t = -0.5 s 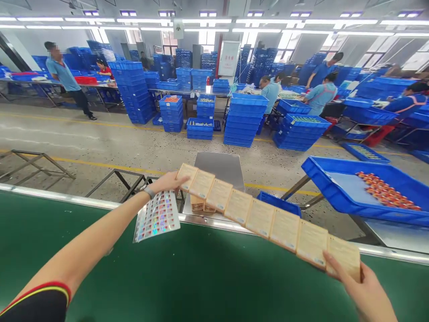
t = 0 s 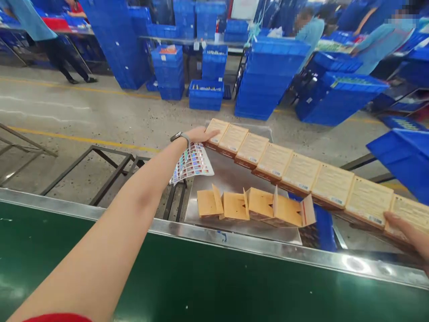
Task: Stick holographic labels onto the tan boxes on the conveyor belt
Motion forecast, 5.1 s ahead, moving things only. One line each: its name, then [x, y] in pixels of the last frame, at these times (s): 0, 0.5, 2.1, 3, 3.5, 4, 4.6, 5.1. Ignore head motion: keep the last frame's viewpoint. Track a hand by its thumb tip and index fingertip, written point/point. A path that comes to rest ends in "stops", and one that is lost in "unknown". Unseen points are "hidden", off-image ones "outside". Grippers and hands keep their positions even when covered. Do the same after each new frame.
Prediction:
row of tan boxes: [298, 174] [276, 192] [246, 171] stops
left hand: [220, 132]/[212, 141] [220, 145]/[208, 147] unknown

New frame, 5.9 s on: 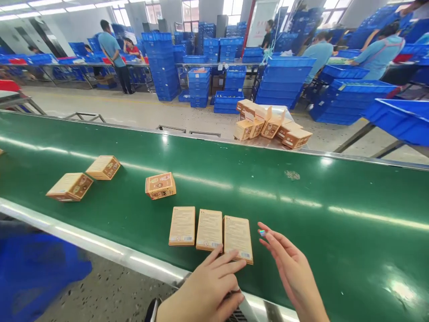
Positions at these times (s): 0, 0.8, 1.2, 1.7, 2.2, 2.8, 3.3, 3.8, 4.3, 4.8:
holographic label sheet: [236, 313] outside outside [285, 321] outside outside outside outside outside outside
tan box: [238, 239] [263, 250] [276, 252] outside stops
tan box: [209, 230] [209, 230] [209, 230] [209, 230] [209, 230] [297, 260] [315, 262] [350, 271] outside outside
tan box: [182, 225] [182, 225] [182, 225] [182, 225] [182, 225] [182, 225] [182, 225] [182, 225] [182, 225] [305, 261]
small holographic label: [262, 233] [274, 244] [287, 248] outside outside outside outside outside outside hidden
small holographic label: hidden hidden hidden hidden [337, 253] [320, 245] [359, 260] stops
small holographic label: hidden hidden hidden hidden hidden hidden hidden hidden [281, 278] [329, 257]
left hand: [243, 297]/[239, 298] [272, 317]/[266, 307] [287, 317]/[280, 316] [273, 270]/[272, 295] [276, 289]/[285, 307] outside outside [259, 280]/[249, 299] [265, 281]/[259, 301] [309, 321]/outside
right hand: [268, 234]/[262, 233] [276, 248]/[274, 256] [290, 245]/[303, 245] [291, 290]/[278, 275] [314, 266]/[308, 268] [312, 252]/[312, 261] [334, 254]/[339, 241] [284, 266]/[278, 229] [280, 285]/[270, 284] [328, 256]/[317, 258]

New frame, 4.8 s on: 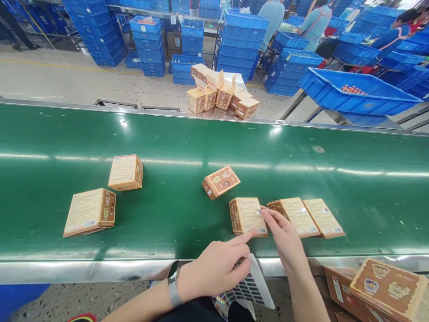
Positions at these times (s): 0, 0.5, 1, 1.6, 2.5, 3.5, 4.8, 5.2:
holographic label sheet: [245, 288] [246, 285] [258, 283] [194, 264] [191, 272] [235, 262] [245, 297] [239, 283]
tan box: [248, 216] [256, 216] [265, 215] [301, 206] stops
tan box: [221, 182] [221, 182] [221, 182] [215, 197] [225, 204] stops
small holographic label: [259, 212] [266, 207] [287, 212] [287, 212] [287, 212] [287, 212] hidden hidden
small holographic label: hidden hidden hidden hidden hidden hidden [242, 245] [249, 186]
left hand: [246, 262]/[241, 274] [256, 257]/[250, 267] [268, 256]/[262, 267] [182, 229]/[175, 242] [175, 233]/[181, 240] [227, 247]/[214, 255] [242, 258]/[238, 266] [240, 245]/[230, 252]
right hand: [262, 208]/[257, 211] [266, 206]/[264, 211] [282, 198]/[285, 195] [224, 205]/[226, 166] [242, 205]/[241, 195] [251, 265]/[243, 245] [249, 249]/[241, 249] [285, 224]/[278, 222]

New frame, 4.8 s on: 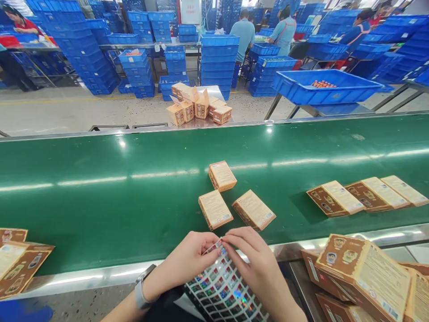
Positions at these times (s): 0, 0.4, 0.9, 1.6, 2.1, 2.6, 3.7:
holographic label sheet: [225, 288] [221, 277] [211, 264] [221, 261] [233, 249] [165, 278] [222, 294]
tan box: [253, 210] [253, 210] [253, 210] [295, 204] [260, 198] [215, 210] [237, 209]
tan box: [222, 175] [222, 175] [227, 171] [266, 200] [240, 193] [181, 210] [181, 210]
tan box: [215, 209] [215, 209] [215, 209] [230, 210] [221, 205] [161, 226] [161, 226]
small holographic label: [221, 240] [228, 185] [233, 149] [316, 174] [265, 172] hidden [242, 204]
left hand: [223, 253]/[220, 262] [219, 240]/[215, 250] [208, 238]/[206, 249] [222, 235]/[225, 238] [225, 229]/[231, 231] [151, 260]/[159, 266] [240, 254]/[239, 240]
right hand: [227, 243]/[220, 244] [260, 216]/[256, 215] [227, 178]/[229, 149] [298, 198]/[309, 173] [262, 201]/[264, 171] [230, 205]/[229, 191] [239, 200]/[246, 203]

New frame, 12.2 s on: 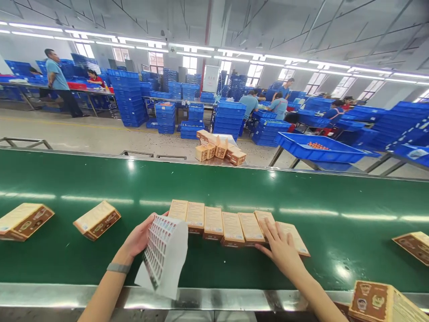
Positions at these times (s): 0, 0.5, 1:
holographic label sheet: [163, 253] [186, 254] [188, 236]
row of tan boxes: [232, 227] [241, 228] [232, 221]
left hand: [157, 214]/[162, 216] [176, 221]/[174, 227] [184, 212]/[183, 210]
right hand: [256, 240]/[258, 223] [283, 228]/[290, 223] unknown

